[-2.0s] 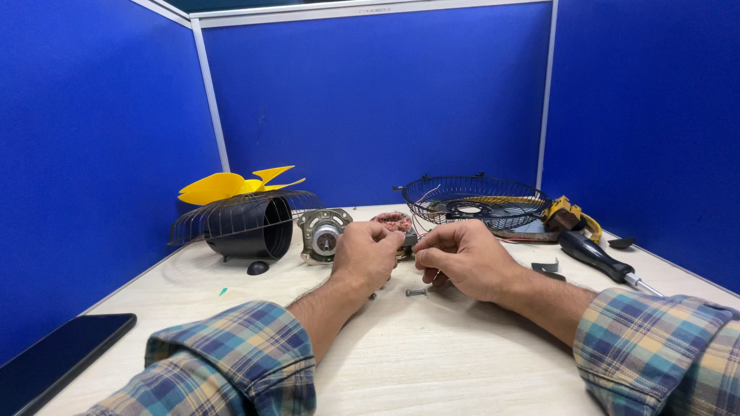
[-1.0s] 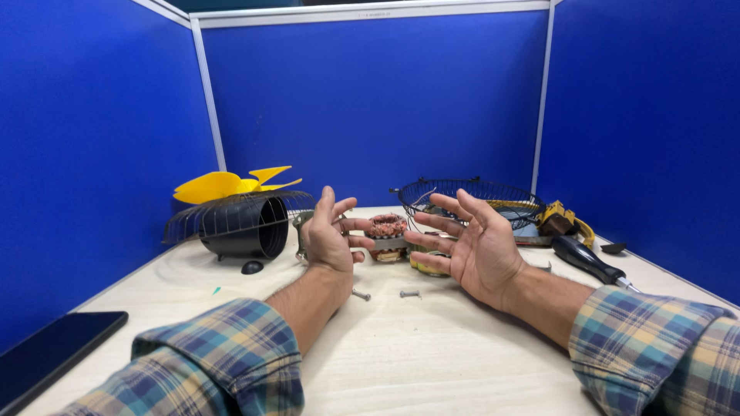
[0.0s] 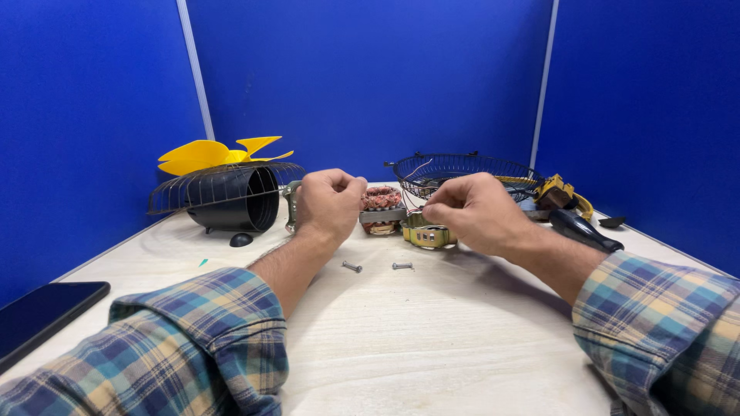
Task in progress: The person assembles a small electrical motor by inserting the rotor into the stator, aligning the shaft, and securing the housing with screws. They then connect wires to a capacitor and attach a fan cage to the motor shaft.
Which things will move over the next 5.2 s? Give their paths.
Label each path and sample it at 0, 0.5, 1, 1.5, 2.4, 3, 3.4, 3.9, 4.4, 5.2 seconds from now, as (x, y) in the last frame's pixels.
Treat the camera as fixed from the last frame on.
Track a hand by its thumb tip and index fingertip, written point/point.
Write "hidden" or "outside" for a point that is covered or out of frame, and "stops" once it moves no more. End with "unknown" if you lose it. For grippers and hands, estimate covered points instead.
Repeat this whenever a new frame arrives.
copper-wound stator: (382, 210) (382, 210) (382, 210) (376, 211) (325, 165) (357, 161) (387, 173) stops
brass-coloured motor end cover: (429, 232) (429, 232) (412, 231) (415, 229) (419, 181) (412, 188) (418, 193) (415, 193) (406, 193) (405, 184)
left hand: (360, 181)/(362, 195) (328, 224)/(318, 169) (336, 193)/(322, 165) (374, 238)/(359, 218) (299, 128)/(334, 144) (362, 149)/(370, 145) (409, 185)/(399, 150) (419, 172)/(408, 155) (396, 146)/(394, 145) (376, 137)/(397, 146)
right hand: (430, 211)/(429, 215) (419, 212)/(419, 206) (427, 235)/(436, 235) (430, 242)/(436, 236) (440, 181)/(452, 133) (435, 196)/(440, 138) (426, 196)/(435, 137) (422, 189)/(433, 138) (411, 188)/(428, 133) (404, 177)/(435, 124)

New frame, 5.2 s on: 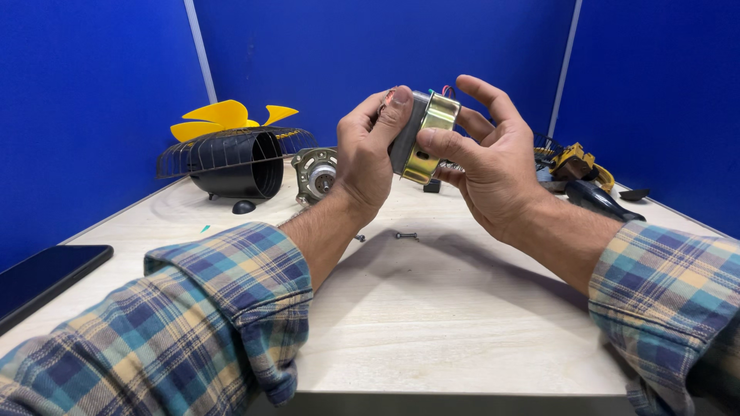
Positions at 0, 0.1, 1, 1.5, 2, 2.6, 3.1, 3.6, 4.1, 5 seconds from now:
copper-wound stator: (406, 131) (406, 134) (383, 144) (375, 151) (388, 136) (443, 165) (440, 167) (447, 169) (443, 167) (453, 162)
brass-coloured motor end cover: (430, 138) (430, 140) (415, 134) (412, 139) (409, 136) (462, 190) (465, 188) (470, 192) (465, 190) hidden
rotor with shaft and silver end cover: (319, 176) (319, 176) (319, 176) (319, 176) (319, 176) (319, 176) (337, 181) (365, 189) (365, 181) (417, 71)
left hand: (394, 93)/(417, 105) (400, 89)/(419, 120) (377, 105)/(425, 105) (370, 114)/(435, 110) (381, 98)/(408, 108) (419, 106)/(394, 102) (331, 171)/(319, 172) (380, 178)/(356, 166) (377, 156)/(340, 155) (443, 96)/(405, 61)
right hand: (425, 137)/(459, 81) (424, 142)/(461, 80) (404, 187)/(468, 57) (401, 178)/(433, 90) (393, 174)/(419, 114) (465, 132)/(427, 138) (468, 140)/(434, 149) (468, 147)/(437, 156) (467, 144)/(435, 156) (482, 143)/(432, 145)

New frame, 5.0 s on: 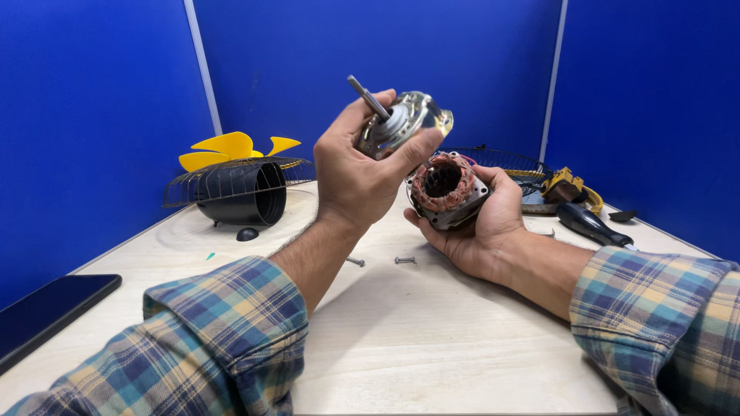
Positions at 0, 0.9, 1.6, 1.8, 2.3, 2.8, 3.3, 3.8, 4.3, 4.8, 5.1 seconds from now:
copper-wound stator: (445, 188) (460, 195) (468, 205) (459, 192) (454, 190) (453, 191) (445, 191) (442, 205) (448, 204) (453, 204) (458, 205)
rotor with shaft and silver end cover: (401, 125) (435, 149) (438, 165) (424, 144) (418, 155) (421, 160) (419, 170) (420, 183) (424, 185) (429, 177) (431, 173)
left hand: (431, 132)/(396, 98) (459, 174)/(419, 108) (468, 198)/(432, 126) (450, 167)/(411, 118) (437, 161)/(405, 132) (444, 164)/(405, 147) (436, 153)/(392, 165) (440, 180)/(432, 176) (449, 199)/(434, 166) (459, 194)/(432, 154) (469, 202)/(431, 142)
right hand: (472, 171)/(424, 172) (477, 166)/(431, 165) (479, 163)/(429, 158) (477, 163)/(430, 169) (471, 164)/(431, 170) (472, 159)/(434, 166) (461, 157)/(441, 167) (451, 163)/(438, 177) (460, 162)/(425, 184) (459, 169)/(416, 185) (463, 168)/(417, 175)

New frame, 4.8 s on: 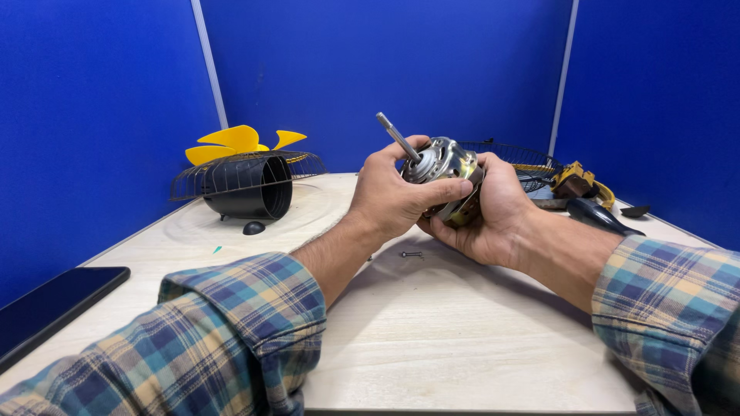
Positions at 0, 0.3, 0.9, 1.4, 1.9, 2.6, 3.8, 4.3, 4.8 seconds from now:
copper-wound stator: (459, 199) (464, 200) (450, 208) (455, 205) (428, 178) (439, 182) (431, 176) (439, 177) (441, 184)
brass-coloured motor end cover: (465, 209) (468, 213) (456, 220) (460, 222) (441, 190) (450, 196) (447, 195) (456, 197) (460, 198)
rotor with shaft and silver end cover: (437, 170) (440, 166) (436, 180) (442, 179) (413, 159) (427, 163) (412, 162) (413, 157) (424, 162)
left hand: (465, 189)/(438, 148) (476, 196)/(437, 136) (421, 109)/(410, 102) (436, 117)/(442, 132) (381, 111)/(390, 135) (448, 122)/(443, 148) (422, 124)/(425, 137) (423, 117)/(424, 130) (437, 129)/(440, 139)
right hand: (465, 164)/(422, 179) (469, 162)/(423, 169) (467, 180)/(413, 189) (470, 183)/(419, 189) (453, 142)/(409, 174) (478, 138)/(415, 196) (438, 157)/(411, 165) (450, 156)/(421, 173) (457, 150)/(419, 174)

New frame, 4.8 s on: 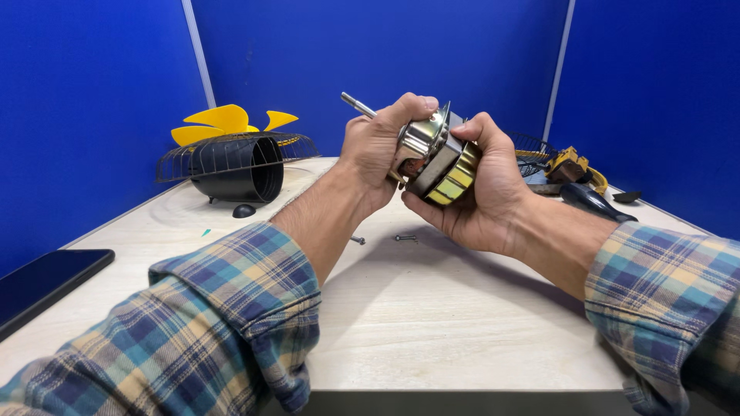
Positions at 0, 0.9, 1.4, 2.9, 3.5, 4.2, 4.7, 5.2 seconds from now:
copper-wound stator: (434, 162) (430, 167) (432, 155) (449, 186) (431, 203) (428, 203) (424, 204) (433, 192)
rotor with shaft and silver end cover: (416, 139) (413, 148) (409, 143) (447, 146) (441, 158) (434, 160) (431, 164) (436, 153)
left hand: (430, 103)/(433, 115) (428, 111)/(430, 124) (419, 103)/(431, 107) (460, 132)/(424, 93) (446, 134)/(460, 109) (447, 123)/(455, 109) (446, 124)/(450, 114) (431, 99)/(437, 96)
right hand: (451, 126)/(411, 152) (444, 132)/(412, 154) (441, 132)/(412, 145) (461, 131)/(428, 137) (447, 143)/(414, 152) (442, 147)/(413, 158) (439, 144)/(408, 158) (442, 140)/(423, 147)

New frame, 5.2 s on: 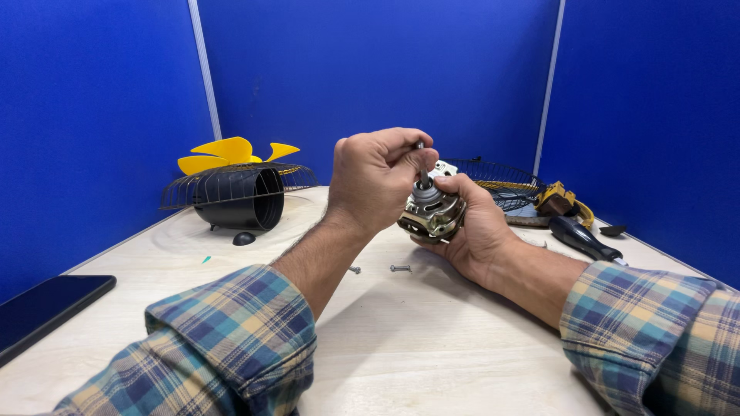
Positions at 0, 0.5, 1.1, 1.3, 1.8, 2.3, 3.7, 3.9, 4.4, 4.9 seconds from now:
copper-wound stator: (429, 229) (430, 238) (427, 236) (424, 235) (398, 206) (352, 187) (365, 231) hidden hidden hidden
brass-coloured motor end cover: hidden hidden hidden hidden hidden (361, 201) (373, 252) (373, 252) hidden hidden
rotor with shaft and silver end cover: (430, 202) (447, 213) (440, 206) (438, 200) (433, 196) (343, 166) (370, 208) stops
silver screw: (400, 268) (400, 268) (400, 268) (400, 268) (400, 268) (400, 268) (407, 234) (409, 218) (418, 208) (416, 214)
left hand: (427, 146)/(432, 144) (463, 185)/(468, 184) (450, 162)/(449, 161) (463, 186)/(443, 138) (437, 194)/(421, 170) (313, 148)/(359, 167) (327, 163)/(330, 179) (401, 184)/(397, 179) (419, 187)/(410, 223) (407, 187)/(402, 216)
right hand: (438, 180)/(420, 185) (455, 187)/(422, 189) (450, 185)/(418, 185) (455, 180)/(419, 182) (460, 184)/(421, 173) (416, 202)/(411, 205) (413, 232)/(410, 231) (417, 212)/(413, 212) (425, 198)/(428, 196) (421, 203)/(422, 198)

